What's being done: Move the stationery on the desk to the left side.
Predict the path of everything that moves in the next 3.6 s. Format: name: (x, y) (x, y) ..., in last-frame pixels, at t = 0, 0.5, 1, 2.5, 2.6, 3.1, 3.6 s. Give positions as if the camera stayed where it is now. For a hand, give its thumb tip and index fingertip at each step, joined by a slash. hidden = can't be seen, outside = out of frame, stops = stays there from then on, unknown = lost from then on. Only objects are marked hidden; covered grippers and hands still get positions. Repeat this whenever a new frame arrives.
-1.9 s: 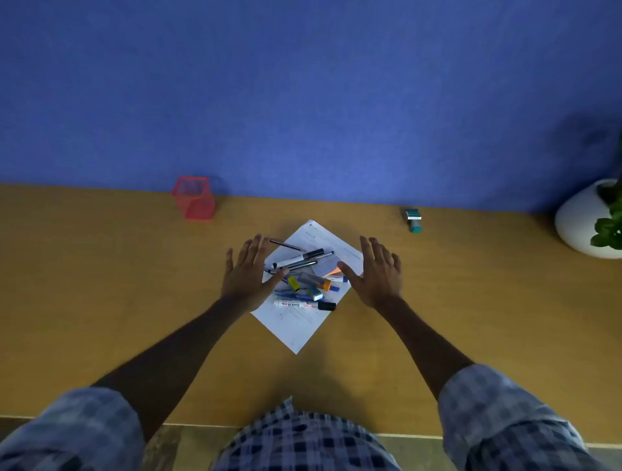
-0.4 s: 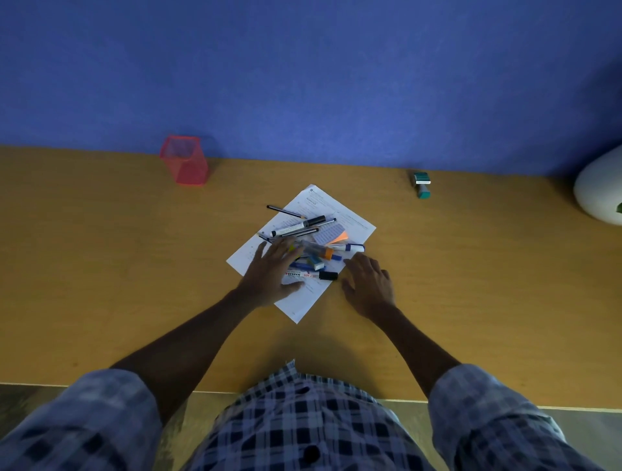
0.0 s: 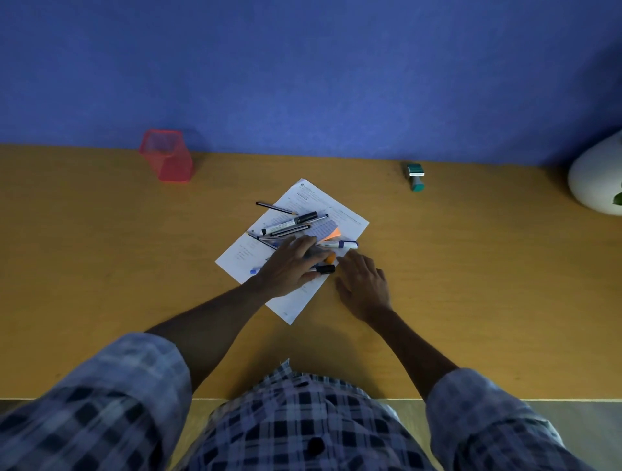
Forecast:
white marker with blue cap: (338, 245) (338, 245) (338, 245) (338, 245) (338, 245) (338, 245) (337, 229)
glue bottle with orange cap: (324, 256) (305, 253) (253, 241) (173, 224) stops
white marker with black cap: (316, 270) (300, 266) (252, 252) (180, 247) stops
blue ballpoint pen: (259, 270) (241, 275) (194, 284) (163, 264) stops
long black pen: (288, 232) (288, 232) (288, 232) (288, 232) (288, 232) (272, 226) (268, 240)
left hand: (317, 272)/(328, 250) (298, 270)/(302, 248) (251, 261)/(248, 234) (233, 230)/(218, 201) (256, 234)/(248, 203) (311, 250)/(319, 219) (301, 248)/(318, 224)

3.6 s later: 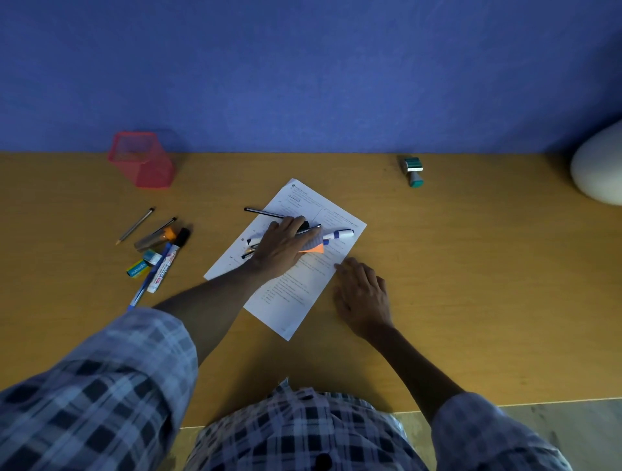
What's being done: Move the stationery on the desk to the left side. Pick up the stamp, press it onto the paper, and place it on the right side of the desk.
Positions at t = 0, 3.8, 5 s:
printed paper sheet: (287, 258) (290, 259) (300, 248)
white marker with blue cap: (333, 235) (205, 226) (205, 226)
small lined notepad with orange sheet: (312, 242) (184, 253) (178, 254)
white marker with black cap: (275, 233) hidden (152, 277)
thin dark pen: (267, 214) (186, 225) (181, 226)
long black pen: (260, 246) (154, 295) (154, 287)
left hand: (296, 257)/(313, 230) (176, 231)/(148, 223) (260, 278)/(254, 249)
right hand: (337, 289)/(341, 267) (314, 282)/(335, 259) (342, 255)/(338, 232)

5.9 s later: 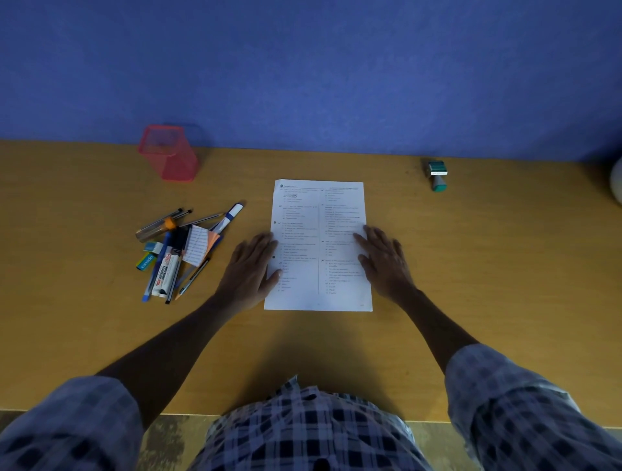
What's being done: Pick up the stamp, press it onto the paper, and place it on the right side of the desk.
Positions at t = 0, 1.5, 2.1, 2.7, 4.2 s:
green and silver stamp: (437, 176) (437, 169) (455, 161) (454, 143) (369, 258)
left hand: (280, 271)/(272, 245) (279, 251)/(271, 222) stops
right hand: (361, 256)/(358, 234) (439, 179)/(446, 182) (473, 169)/(461, 173) (458, 156)/(448, 154) (391, 242)/(381, 254)

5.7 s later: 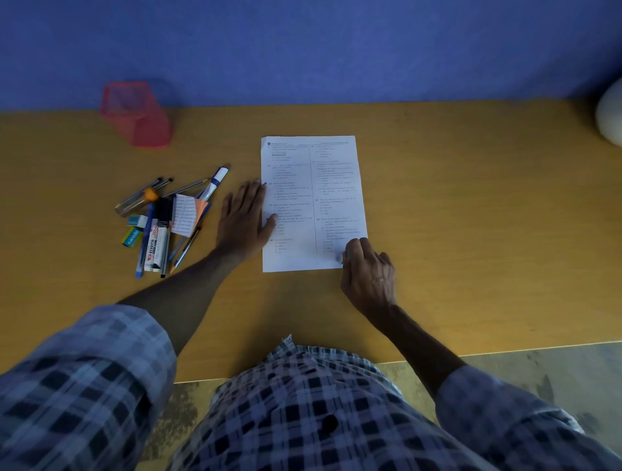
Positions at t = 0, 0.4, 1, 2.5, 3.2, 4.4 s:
green and silver stamp: (346, 256) (344, 256) (350, 254) (473, 121) (438, 127) (430, 130)
right hand: (352, 252)/(352, 256) (352, 254)/(353, 258) (348, 250)/(354, 255) (458, 124)/(445, 122) (455, 131)/(443, 129) (430, 137)/(433, 130)

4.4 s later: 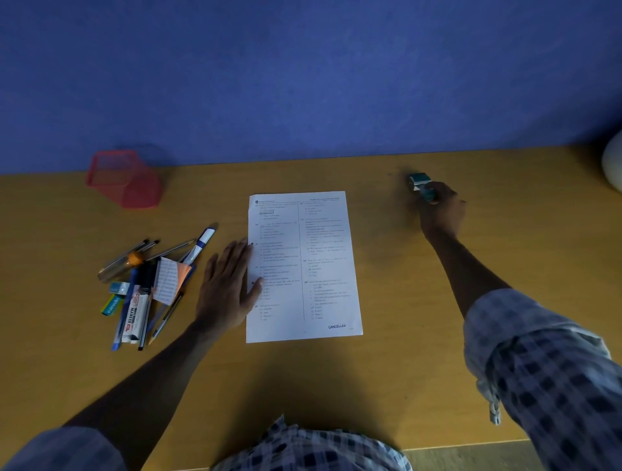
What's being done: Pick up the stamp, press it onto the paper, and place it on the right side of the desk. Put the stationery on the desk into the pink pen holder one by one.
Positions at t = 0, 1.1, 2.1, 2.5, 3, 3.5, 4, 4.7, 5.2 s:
green and silver stamp: (423, 186) (420, 172) stops
white marker with blue cap: (197, 249) (197, 249) (197, 249) (197, 249) (197, 249) (198, 249) (202, 244) (142, 159) (125, 170)
thin dark pen: (172, 250) (172, 250) (172, 250) (172, 250) (172, 250) (175, 253) (185, 244) (74, 169) (93, 175)
left hand: (260, 278)/(248, 246) (263, 277)/(250, 247) (248, 301)/(237, 266) (210, 296)/(200, 271) (161, 275)/(153, 255) (159, 266)/(166, 253) (173, 248)/(176, 246) (69, 165)/(59, 158) (89, 176)/(87, 171)
right hand: (423, 194)/(426, 185) (418, 181)/(435, 169) (332, 264)/(337, 246) (301, 256)/(304, 240) (221, 256)/(229, 241) (196, 242)/(216, 233) (196, 236)/(211, 226) (150, 153)/(164, 132) (118, 157)/(127, 141)

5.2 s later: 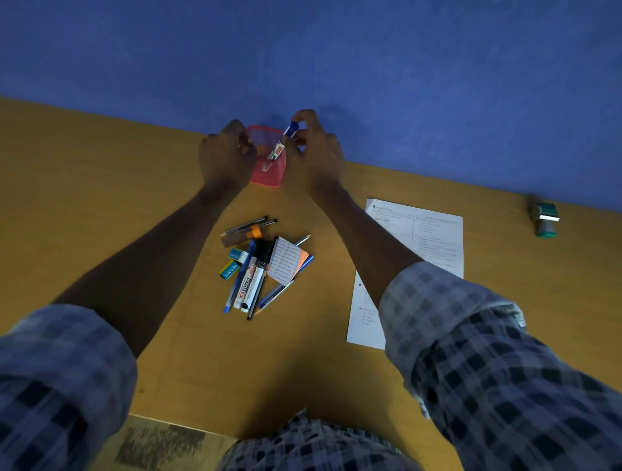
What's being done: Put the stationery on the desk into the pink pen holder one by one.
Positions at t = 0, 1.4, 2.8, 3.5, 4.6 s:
white marker with blue cap: (280, 147) (270, 156) stops
small lined notepad with orange sheet: (287, 261) (287, 261) (287, 261) (287, 261) (293, 223)
glue bottle with orange cap: (242, 236) (242, 236) (242, 236) hidden (223, 175)
black-capped pen: (246, 225) (254, 220) (251, 142) (255, 156) (255, 156)
slim dark-tipped pen: (262, 224) (266, 224) (275, 148) hidden hidden
left hand: (246, 145)/(243, 139) (250, 212)/(254, 211) (252, 141)/(247, 127) (256, 225)/(249, 214) (238, 185)/(233, 172)
right hand: (286, 134)/(297, 122) (279, 223)/(274, 219) (290, 137)/(293, 130) (291, 229)/(295, 225) (301, 213)/(300, 197)

